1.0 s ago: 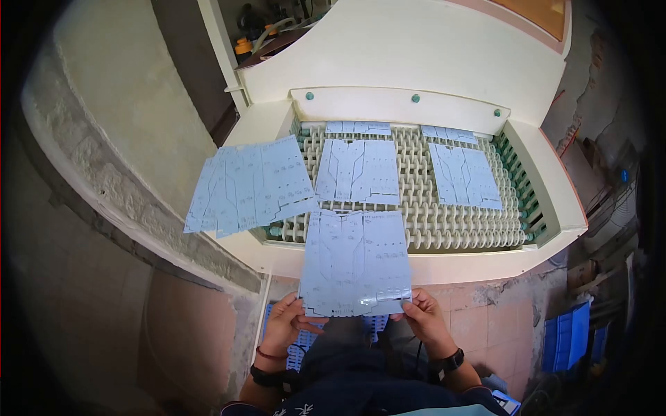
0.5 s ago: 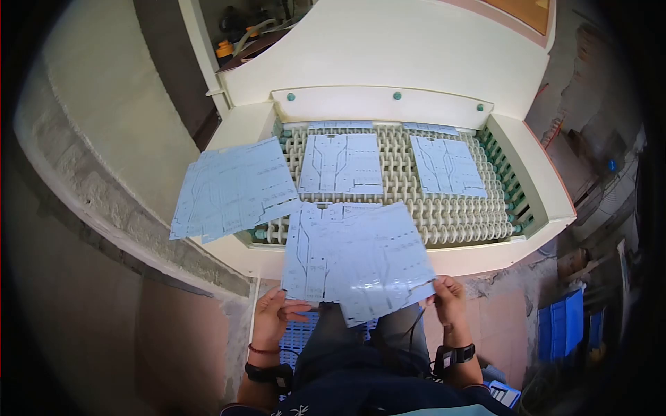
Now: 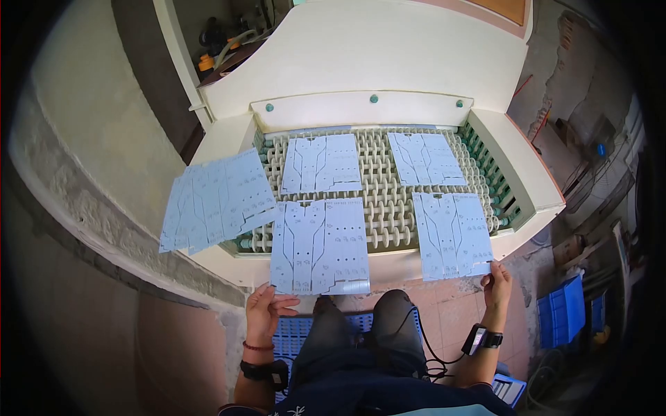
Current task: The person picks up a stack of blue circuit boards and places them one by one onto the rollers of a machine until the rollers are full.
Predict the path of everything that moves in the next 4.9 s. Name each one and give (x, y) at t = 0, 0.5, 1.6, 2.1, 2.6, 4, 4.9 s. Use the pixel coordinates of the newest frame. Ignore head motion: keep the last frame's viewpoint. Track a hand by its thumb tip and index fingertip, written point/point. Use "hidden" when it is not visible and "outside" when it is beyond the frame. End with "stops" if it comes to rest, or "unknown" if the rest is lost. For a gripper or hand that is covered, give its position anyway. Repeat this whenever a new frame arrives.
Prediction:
blue circuit board: (319, 245) (319, 237) (318, 146) stops
blue circuit board: (453, 235) (443, 229) (409, 154) stops
blue circuit board: hidden hidden hidden (199, 210) (200, 215) (327, 269) (321, 252)
blue circuit board: hidden hidden hidden (226, 197) (229, 202) (330, 269) (414, 249)
left hand: (268, 287)/(282, 285) (265, 286)/(280, 283) (154, 248)/(144, 243) (172, 240)/(159, 238) (193, 260)/(176, 250) (284, 309)/(295, 307) (272, 294)/(283, 293)
right hand: (494, 262)/(489, 264) (489, 251)/(483, 252) (388, 241)/(383, 239) (260, 201)/(262, 207) (269, 209)/(266, 213) (389, 296)/(385, 294) (468, 265)/(461, 267)

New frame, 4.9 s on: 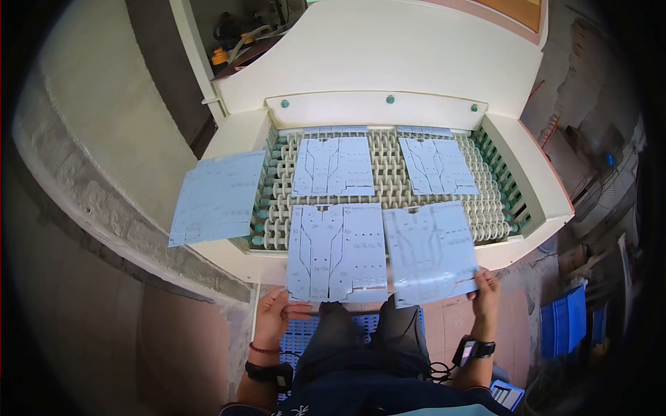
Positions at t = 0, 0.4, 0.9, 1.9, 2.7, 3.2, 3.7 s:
blue circuit board: (336, 253) (342, 243) (324, 223) stops
blue circuit board: (430, 253) (467, 238) (446, 212) stops
stack of blue circuit boards: (218, 199) (218, 199) (218, 199) (217, 208) (270, 263) (311, 264) (320, 262)
left hand: (282, 292)/(294, 291) (280, 284)/(293, 284) (262, 286)/(273, 284) (167, 249)/(175, 249) (213, 312)/(217, 309) (249, 308)/(252, 306) (262, 303)/(265, 301)
right hand: (478, 271)/(471, 272) (501, 258)/(495, 258) (512, 257)/(504, 257) (411, 268)/(408, 277) (321, 292)/(322, 293) (364, 299)/(364, 301) (374, 294)/(374, 294)

